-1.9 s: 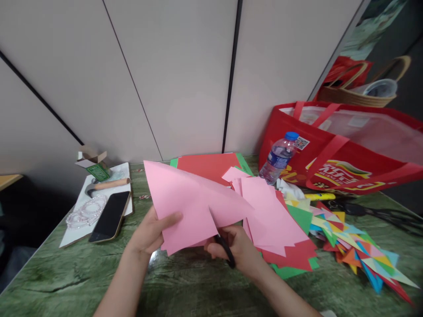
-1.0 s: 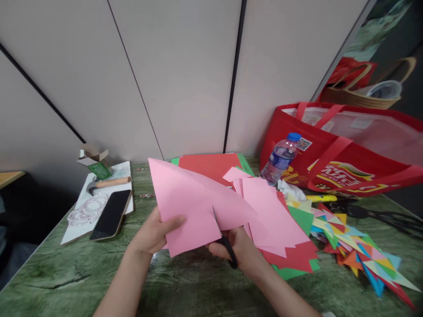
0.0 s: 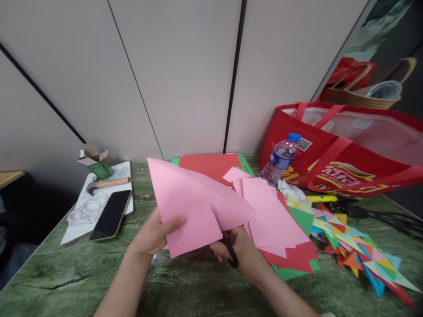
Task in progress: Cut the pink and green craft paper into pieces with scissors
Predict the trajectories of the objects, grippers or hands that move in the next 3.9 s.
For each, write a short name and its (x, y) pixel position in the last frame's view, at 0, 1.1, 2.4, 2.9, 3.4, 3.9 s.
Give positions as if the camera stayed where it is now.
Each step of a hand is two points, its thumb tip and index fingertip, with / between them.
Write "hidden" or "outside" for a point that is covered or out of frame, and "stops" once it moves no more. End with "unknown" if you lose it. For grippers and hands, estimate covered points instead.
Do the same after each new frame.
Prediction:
right hand: (205, 247)/(213, 246) (205, 245)/(216, 250) (210, 244)/(210, 219) (216, 244)/(219, 243) stops

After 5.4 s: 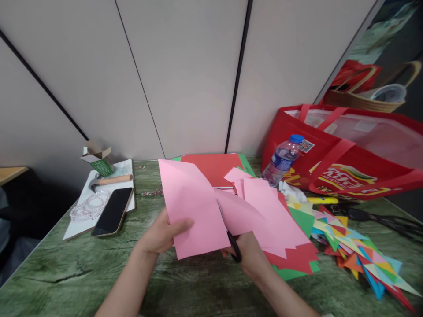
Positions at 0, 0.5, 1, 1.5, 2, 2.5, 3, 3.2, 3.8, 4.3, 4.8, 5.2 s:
black-handled scissors: (229, 235) (229, 234) (229, 227) (223, 235) (236, 212) (229, 217) (230, 211) (230, 209) (233, 206) (275, 196) (290, 199) (252, 205)
pink paper sheet: (195, 210) (194, 209) (185, 202) (187, 207) (202, 210) (204, 209) (203, 208) (203, 208) (204, 211) (234, 192) (262, 201) (262, 201)
pink paper half-sheet: hidden hidden (226, 231) (226, 231) (226, 231) (226, 231) (226, 231) (226, 231) (229, 235) (245, 183) (263, 223) hidden
creased pink paper sheet: hidden hidden (197, 235) (197, 235) (197, 235) (197, 235) (197, 235) (197, 235) (197, 235) (197, 235) (197, 235) (200, 227)
left hand: (195, 222)/(194, 208) (194, 222)/(194, 207) (187, 212)/(186, 198) (189, 216)/(191, 205) (213, 216)/(214, 214) (196, 212)/(193, 213) (195, 215)/(196, 214) (197, 216)/(195, 214) (200, 214)/(195, 209) (207, 235)/(212, 215) (200, 245)/(201, 208) (198, 249)/(197, 201)
right hand: (220, 244)/(227, 249) (220, 240)/(227, 247) (214, 229)/(222, 222) (209, 240)/(215, 233) (228, 216)/(230, 205) (235, 224)/(224, 211) (233, 217)/(228, 203) (232, 216)/(229, 201) (235, 211)/(232, 203) (266, 196)/(268, 189) (287, 199)/(295, 189) (240, 206)/(244, 195)

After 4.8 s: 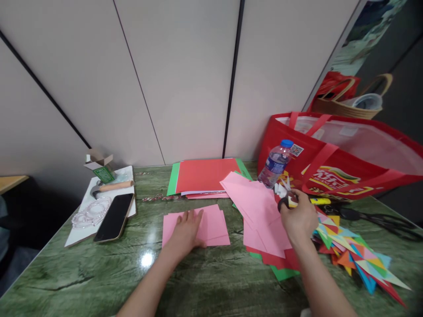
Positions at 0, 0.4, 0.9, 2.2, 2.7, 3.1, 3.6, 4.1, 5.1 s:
black-handled scissors: (286, 200) (249, 206) (247, 210) (243, 220) (241, 209) (236, 213) (259, 207) (252, 205) (251, 206)
creased pink paper sheet: (200, 226) (200, 225) (199, 224) (197, 202) (205, 246) (200, 231) (220, 207) (207, 196) (193, 174)
left hand: (201, 248)/(202, 212) (199, 252)/(197, 205) (198, 245)/(198, 207) (183, 217)/(195, 219) (177, 262)/(179, 269) (160, 218)/(164, 208) (200, 214)/(205, 207) (187, 200)/(188, 199) (182, 197)/(182, 195)
right hand: (283, 200)/(290, 190) (238, 207)/(242, 197) (234, 204)/(240, 197) (233, 204)/(221, 204) (243, 202)/(225, 205) (225, 213)/(225, 203) (247, 199)/(255, 195) (237, 202)/(245, 193) (238, 202)/(243, 195)

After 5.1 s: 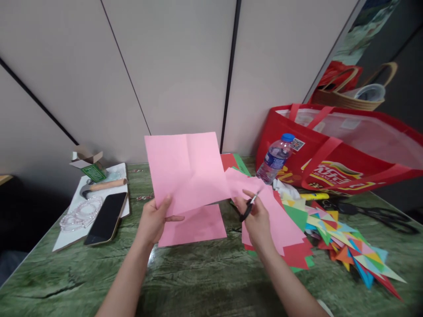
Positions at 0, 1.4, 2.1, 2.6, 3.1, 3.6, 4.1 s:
black-handled scissors: (250, 205) (216, 237) stops
creased pink paper sheet: (188, 173) (198, 173) (199, 171) stops
left hand: (176, 198)/(176, 195) (182, 202)/(185, 199) stops
right hand: (236, 201)/(241, 193) (201, 245)/(201, 229) (202, 245)/(200, 229) (202, 250)/(201, 229) (203, 247)/(201, 228) stops

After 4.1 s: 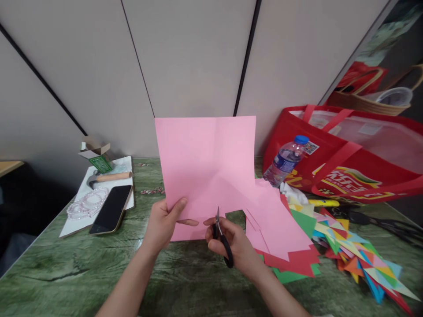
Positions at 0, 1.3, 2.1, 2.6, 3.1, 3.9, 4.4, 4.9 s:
creased pink paper sheet: (208, 166) (206, 165) (206, 165) (209, 169) (217, 173) stops
left hand: (187, 200)/(191, 195) (187, 201)/(191, 198) (187, 200)/(191, 200) (189, 201)/(192, 203) (194, 204)/(196, 208) stops
right hand: (207, 243)/(206, 227) (207, 242)/(207, 229) (207, 239)/(209, 232) (206, 241)/(210, 229) (208, 239)/(215, 232) (208, 236)/(214, 230) stops

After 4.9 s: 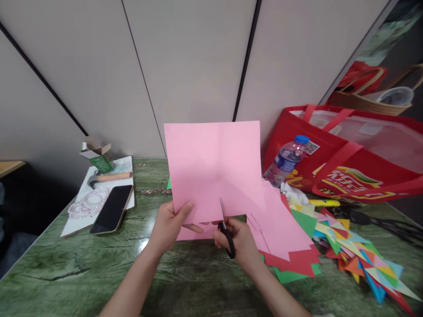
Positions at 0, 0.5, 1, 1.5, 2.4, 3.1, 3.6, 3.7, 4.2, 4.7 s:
black-handled scissors: (225, 229) (227, 230) (229, 228) (227, 219) stops
creased pink paper sheet: (215, 171) (219, 174) (222, 178) (214, 178) stops
left hand: (196, 203)/(198, 208) (199, 205)/(202, 205) (202, 207)/(208, 212) (201, 203)/(204, 211) (203, 204)/(207, 218) (203, 204)/(206, 217) (202, 204)/(205, 213) (202, 204)/(205, 213) (201, 203)/(203, 211) (202, 203)/(205, 216)
right hand: (208, 234)/(216, 229) (208, 235)/(214, 228) (212, 232)/(212, 215) (215, 224)/(218, 215) (216, 227)/(223, 218) stops

